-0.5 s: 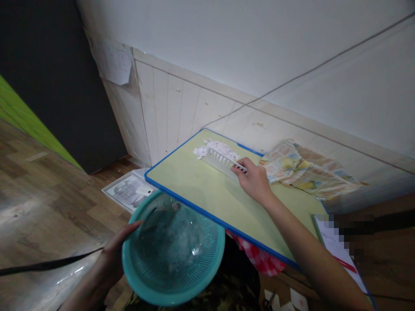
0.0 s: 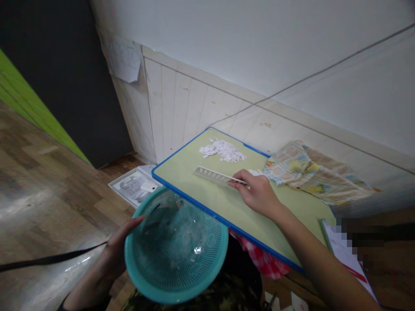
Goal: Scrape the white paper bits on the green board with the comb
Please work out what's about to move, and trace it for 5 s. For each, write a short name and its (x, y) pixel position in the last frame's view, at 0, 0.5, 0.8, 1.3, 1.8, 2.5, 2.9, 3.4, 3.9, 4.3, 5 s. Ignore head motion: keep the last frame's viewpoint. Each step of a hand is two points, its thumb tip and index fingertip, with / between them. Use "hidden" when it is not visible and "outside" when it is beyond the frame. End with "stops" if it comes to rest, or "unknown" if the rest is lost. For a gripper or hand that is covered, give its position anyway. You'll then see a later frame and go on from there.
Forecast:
white slotted plastic comb: (219, 178) (222, 200) (225, 203) (226, 210) (236, 194) (251, 164) (227, 152) (237, 157) (241, 166) (240, 168) (249, 175)
teal plastic colander basket: (176, 243) (179, 245) (181, 246) (178, 251) (179, 250) (178, 245) (178, 246) (178, 248) (178, 248) stops
left hand: (147, 219)/(150, 222) (149, 221)/(152, 226) (150, 222)/(152, 227) (149, 223)/(151, 228) (150, 222)/(152, 228) (153, 221)/(156, 220) (154, 222)/(160, 213) (151, 222)/(158, 217) (153, 221)/(156, 223) (155, 223)/(157, 226) (156, 223)/(159, 227)
right hand: (232, 182)/(231, 182) (241, 205)/(238, 207) (242, 209)/(241, 212) (246, 215)/(243, 218) (252, 198)/(253, 195) (262, 163)/(261, 158) (235, 153)/(233, 146) (246, 155)/(241, 149) (252, 162)/(247, 157) (251, 165)/(246, 160) (260, 170)/(255, 167)

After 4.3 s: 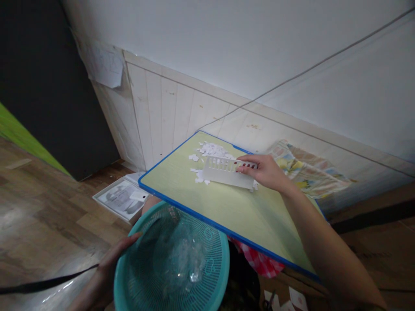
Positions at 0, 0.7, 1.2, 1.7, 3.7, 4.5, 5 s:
white slotted plastic comb: (230, 171) (238, 177) (241, 179) (241, 180) (237, 180) (229, 177) (241, 189)
right hand: (240, 167)/(235, 162) (249, 172)/(244, 169) (250, 175)/(245, 171) (251, 176)/(246, 171) (244, 174)/(236, 170) (239, 173)/(231, 168) (251, 186)/(242, 183)

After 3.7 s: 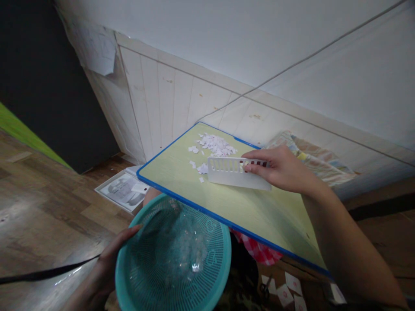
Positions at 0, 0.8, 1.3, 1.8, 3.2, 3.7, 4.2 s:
white slotted plastic comb: (239, 172) (231, 169) (243, 181) (225, 203) (240, 202) (238, 208) (205, 184)
teal plastic colander basket: (174, 253) (173, 253) (173, 254) (174, 255) hidden (182, 261) hidden
right hand: (246, 166)/(238, 162) (241, 165)/(233, 159) (254, 177)/(244, 174) (252, 226)/(233, 215) (257, 206)/(249, 203) (256, 212)/(249, 208) (227, 192)/(217, 186)

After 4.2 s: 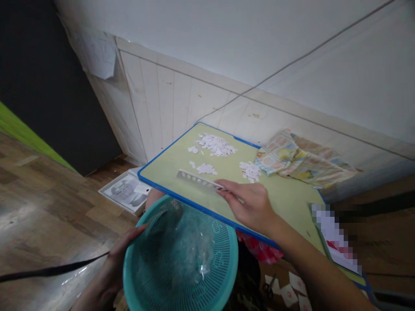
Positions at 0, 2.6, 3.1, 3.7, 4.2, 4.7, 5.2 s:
white slotted plastic comb: (203, 183) (228, 156) (212, 142) (216, 149) (223, 150) (224, 146) (223, 154)
pile of white paper bits: (213, 149) (213, 149) (213, 149) (203, 137) (205, 139) (205, 138) (208, 142)
right hand: (224, 191)/(215, 184) (238, 151)/(241, 153) (221, 138)/(223, 138) (223, 140)/(225, 143) (228, 141)/(229, 144) (230, 139)/(232, 141) (231, 146)/(233, 149)

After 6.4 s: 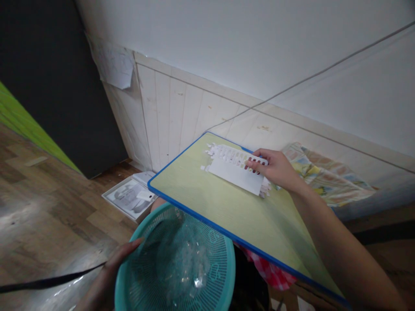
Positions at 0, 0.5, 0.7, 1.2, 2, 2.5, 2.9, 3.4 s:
white slotted plastic comb: (237, 170) (235, 168) (229, 169) (227, 171) (230, 167) (235, 171) (232, 174) (225, 174)
left hand: (146, 240)/(150, 240) (146, 240)/(151, 244) (144, 239)/(148, 243) (139, 236)/(146, 231) (139, 237)/(146, 231) (140, 236)/(141, 240) stops
right hand: (246, 163)/(248, 165) (245, 162)/(247, 163) (239, 164)/(240, 164) (236, 164)/(238, 166) (239, 162)/(240, 162) (245, 166)/(245, 167) (242, 168)/(242, 168) (235, 168)/(236, 168)

